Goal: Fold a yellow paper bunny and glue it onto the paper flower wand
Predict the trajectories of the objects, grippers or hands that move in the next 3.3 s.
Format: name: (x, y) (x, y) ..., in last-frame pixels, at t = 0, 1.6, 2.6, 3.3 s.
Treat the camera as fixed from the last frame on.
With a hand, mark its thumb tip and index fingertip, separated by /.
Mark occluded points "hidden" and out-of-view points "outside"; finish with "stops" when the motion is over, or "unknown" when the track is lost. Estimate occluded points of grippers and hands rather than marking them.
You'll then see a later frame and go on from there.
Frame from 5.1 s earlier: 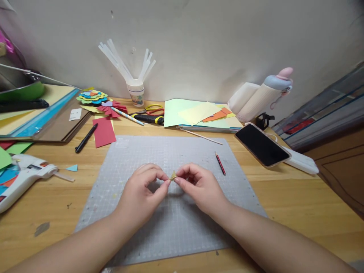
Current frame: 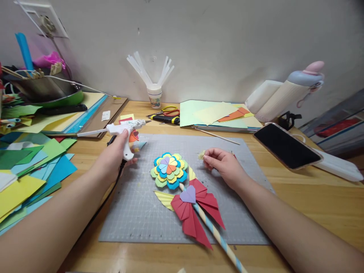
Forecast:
white hot glue gun: (123, 135) hidden (133, 173) (133, 173)

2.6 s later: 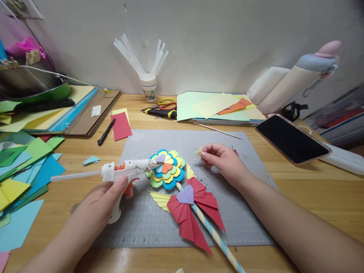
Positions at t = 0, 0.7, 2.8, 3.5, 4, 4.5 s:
small yellow paper bunny: (198, 152) (199, 153) (199, 152) (202, 152) (182, 162) (173, 164)
paper flower wand with red bow: (185, 195) (185, 195) (185, 195) (194, 198) (194, 209) (191, 211)
white hot glue gun: (126, 173) (126, 173) (77, 172) stops
right hand: (199, 153)/(203, 156) (199, 152)/(203, 156) (199, 153)/(203, 156) (202, 155)/(199, 156) (187, 161)/(190, 164) (174, 163)/(179, 166)

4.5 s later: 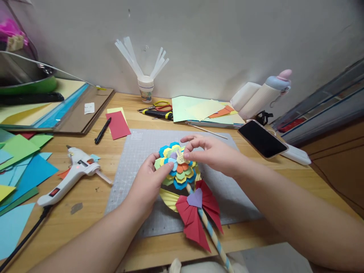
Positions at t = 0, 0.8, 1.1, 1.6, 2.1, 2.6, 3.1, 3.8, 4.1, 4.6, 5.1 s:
small yellow paper bunny: (180, 158) (179, 161) (179, 161) (179, 162) (180, 163) (180, 165) (180, 165) (181, 166) (180, 166) (178, 162) (175, 160)
paper flower wand with red bow: (195, 199) (195, 200) (197, 202) (198, 203) (198, 204) (199, 204) (199, 204) (199, 205) (199, 206) (196, 200) (193, 198)
right hand: (182, 157)/(186, 159) (199, 158)/(191, 159) (189, 165)/(182, 165) (187, 165)/(182, 166) (188, 169)/(182, 169) (190, 169)/(183, 170) (189, 170)/(183, 171) (189, 171)/(184, 172) (190, 171)/(185, 172) (192, 169)/(185, 157) (189, 164)/(184, 153)

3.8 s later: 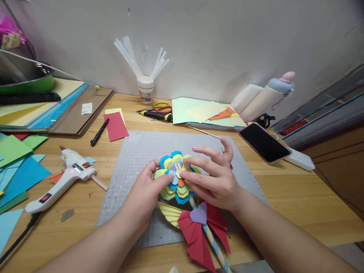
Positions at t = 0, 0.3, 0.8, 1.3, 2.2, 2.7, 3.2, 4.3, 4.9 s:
small yellow paper bunny: (179, 171) (179, 171) (176, 167) (173, 164) (171, 170) (176, 169) (173, 168) (163, 163) (167, 148)
paper flower wand with red bow: (198, 214) (199, 214) (196, 209) (192, 206) (196, 214) (197, 210) (196, 212) (190, 208) (185, 207)
left hand: (181, 172)/(172, 162) (181, 173)/(173, 163) (177, 169)/(169, 161) (171, 163)/(168, 155) (182, 171)/(179, 166) (174, 159)/(179, 160) (183, 169)/(171, 155) (175, 165)/(174, 168) (188, 155)/(179, 154)
right hand: (188, 177)/(183, 178) (190, 177)/(183, 178) (191, 175)/(184, 163) (188, 169)/(183, 157) (191, 177)/(188, 159) (193, 171)/(188, 157) (193, 173)/(189, 157) (212, 174)/(214, 181) (207, 272)/outside

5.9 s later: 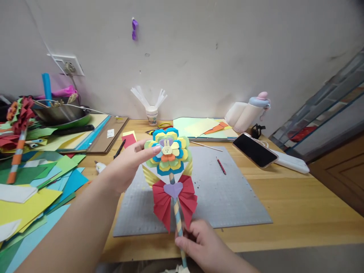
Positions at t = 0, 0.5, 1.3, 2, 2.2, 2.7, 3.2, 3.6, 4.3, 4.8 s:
small yellow paper bunny: (167, 149) (163, 149) (169, 147) (165, 149) (162, 150) (161, 149) (163, 150) (164, 151) (164, 151) (173, 144)
left hand: (164, 145)/(167, 142) (171, 152)/(169, 153) (151, 133)/(157, 137) (161, 148)/(165, 144) (165, 151)/(163, 141) (169, 150)/(167, 148) (173, 152)/(171, 152) (175, 152)/(171, 150) (174, 152)/(171, 152) (145, 131)/(151, 131)

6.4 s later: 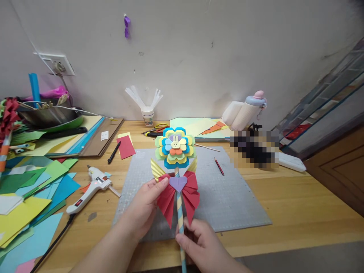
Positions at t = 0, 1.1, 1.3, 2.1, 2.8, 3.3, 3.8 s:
small yellow paper bunny: (176, 143) (159, 118) (154, 116) (165, 115) (161, 120) (162, 120) (154, 119)
paper flower wand with red bow: (179, 184) (164, 153) (161, 151) (170, 148) (165, 156) (165, 157) (161, 162)
left hand: (170, 176)/(179, 181) (164, 153)/(166, 151) (161, 151)/(163, 148) (161, 148)/(165, 146) (169, 156)/(171, 155) unknown
right hand: (174, 235)/(178, 242) (162, 194)/(166, 198) (166, 189)/(164, 191) (175, 175)/(175, 188) (168, 186)/(165, 200) (167, 189)/(165, 202) (168, 194)/(166, 207)

